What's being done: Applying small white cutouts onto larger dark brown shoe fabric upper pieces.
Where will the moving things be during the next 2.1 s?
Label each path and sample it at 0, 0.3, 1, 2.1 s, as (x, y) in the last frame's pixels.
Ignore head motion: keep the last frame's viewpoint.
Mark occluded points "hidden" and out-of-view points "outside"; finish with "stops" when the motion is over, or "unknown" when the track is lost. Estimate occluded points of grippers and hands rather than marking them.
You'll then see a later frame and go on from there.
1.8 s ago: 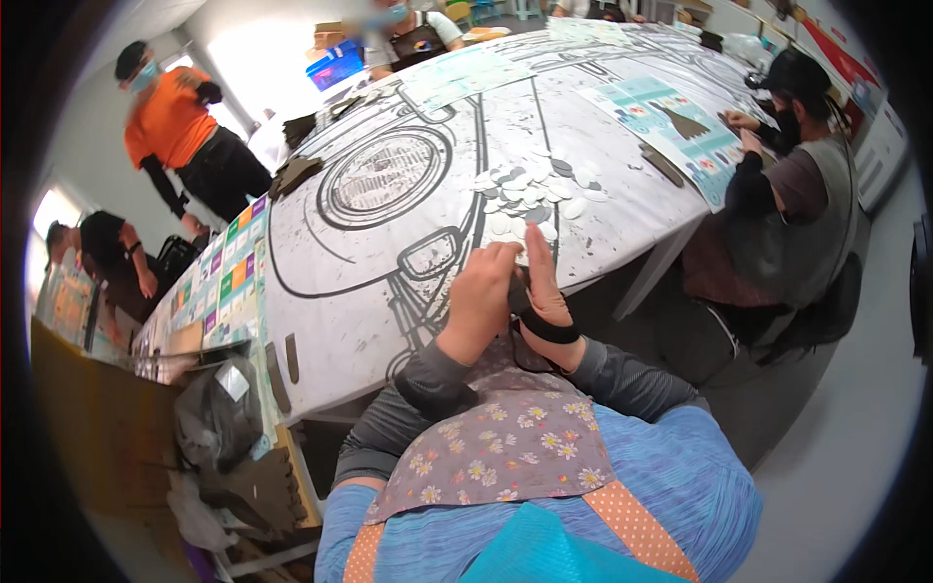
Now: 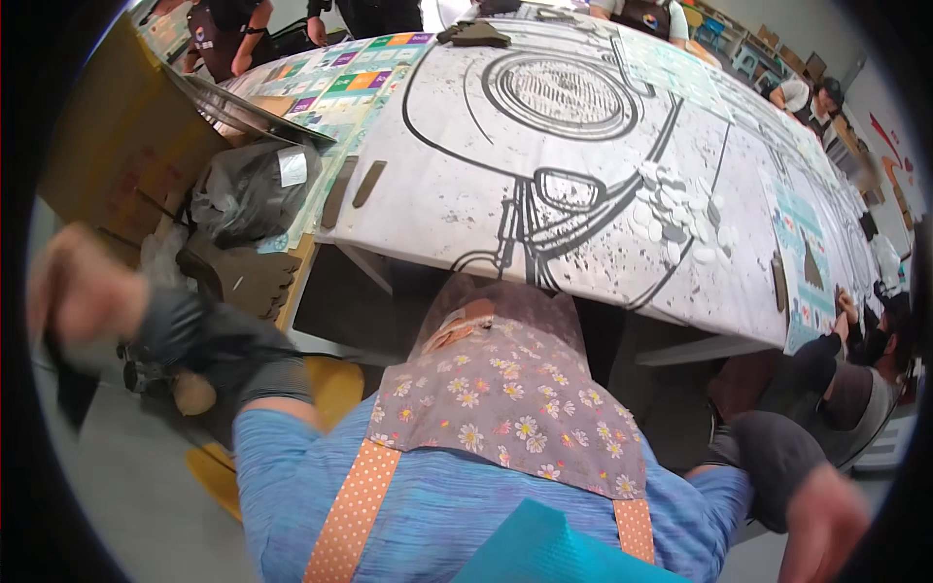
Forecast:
black wrist strap with cabled device: hidden (323, 142) (427, 146) (434, 141)

